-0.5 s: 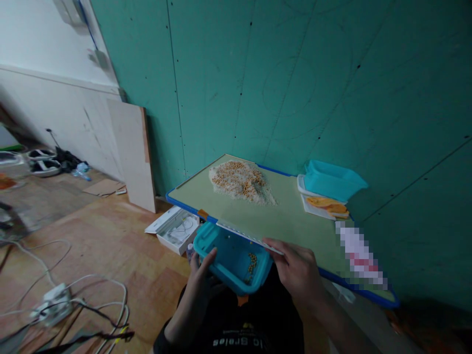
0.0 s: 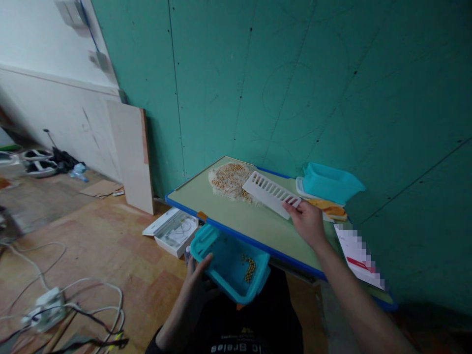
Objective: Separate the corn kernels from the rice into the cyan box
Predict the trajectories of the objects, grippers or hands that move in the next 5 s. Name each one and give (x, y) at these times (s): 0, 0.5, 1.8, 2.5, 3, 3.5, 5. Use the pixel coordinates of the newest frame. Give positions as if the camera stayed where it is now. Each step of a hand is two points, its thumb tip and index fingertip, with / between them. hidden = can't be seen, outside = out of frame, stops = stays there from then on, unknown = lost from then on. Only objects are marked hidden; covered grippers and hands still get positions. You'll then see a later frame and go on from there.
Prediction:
white slotted plastic scraper: (271, 194) (268, 196) (265, 198) (263, 200) (261, 202) (258, 204) (262, 217)
right hand: (282, 204)/(281, 208) (279, 202)/(278, 204) (276, 204)/(276, 205) (274, 206)/(273, 206) (273, 207)/(272, 207) (270, 210)/(270, 210) (275, 220)/(277, 225)

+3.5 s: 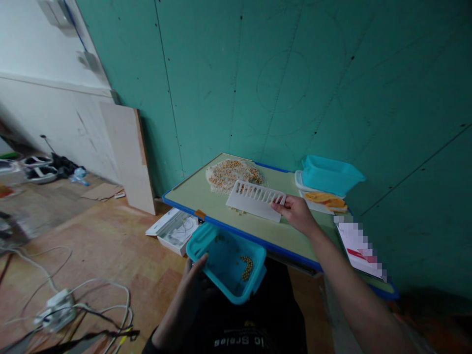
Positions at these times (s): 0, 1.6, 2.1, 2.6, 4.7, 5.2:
cyan plastic box with latches: (226, 263) hidden (236, 267) (224, 258) hidden hidden
white slotted plastic scraper: (256, 200) (260, 212) (259, 231) (249, 200) (222, 215) (253, 206)
right hand: (267, 205)/(268, 205) (272, 215)/(275, 220) (275, 237)/(270, 239) (261, 207)/(261, 211) (241, 232)/(228, 222) (273, 224)/(263, 215)

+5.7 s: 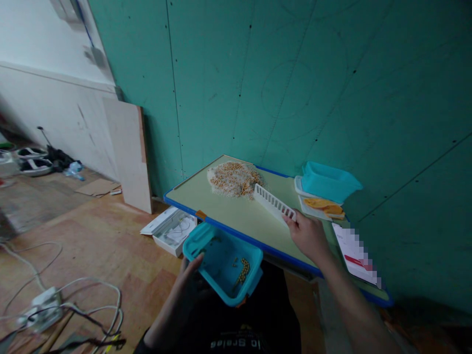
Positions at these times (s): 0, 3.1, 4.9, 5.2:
white slotted plastic scraper: (274, 205) (258, 193) (253, 201) (268, 209)
right hand: (288, 216)/(284, 218) (264, 192)/(271, 199) (264, 203)/(267, 208) (279, 214)/(283, 224)

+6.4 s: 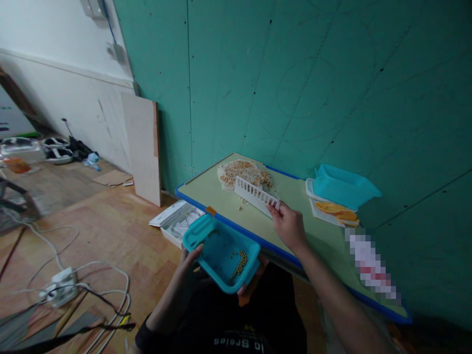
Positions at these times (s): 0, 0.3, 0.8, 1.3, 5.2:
white slotted plastic scraper: (257, 196) (256, 195) (250, 195) (246, 198) (253, 200)

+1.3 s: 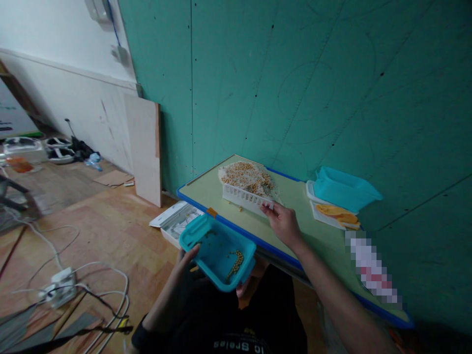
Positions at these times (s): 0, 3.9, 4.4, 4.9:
cyan plastic box with latches: (218, 252) hidden (229, 260) (230, 261)
white slotted plastic scraper: (247, 200) (255, 202) (253, 217) (259, 190)
right hand: (261, 206)/(260, 212) (266, 206)/(268, 211) (268, 222)/(266, 229) (267, 193)/(272, 201)

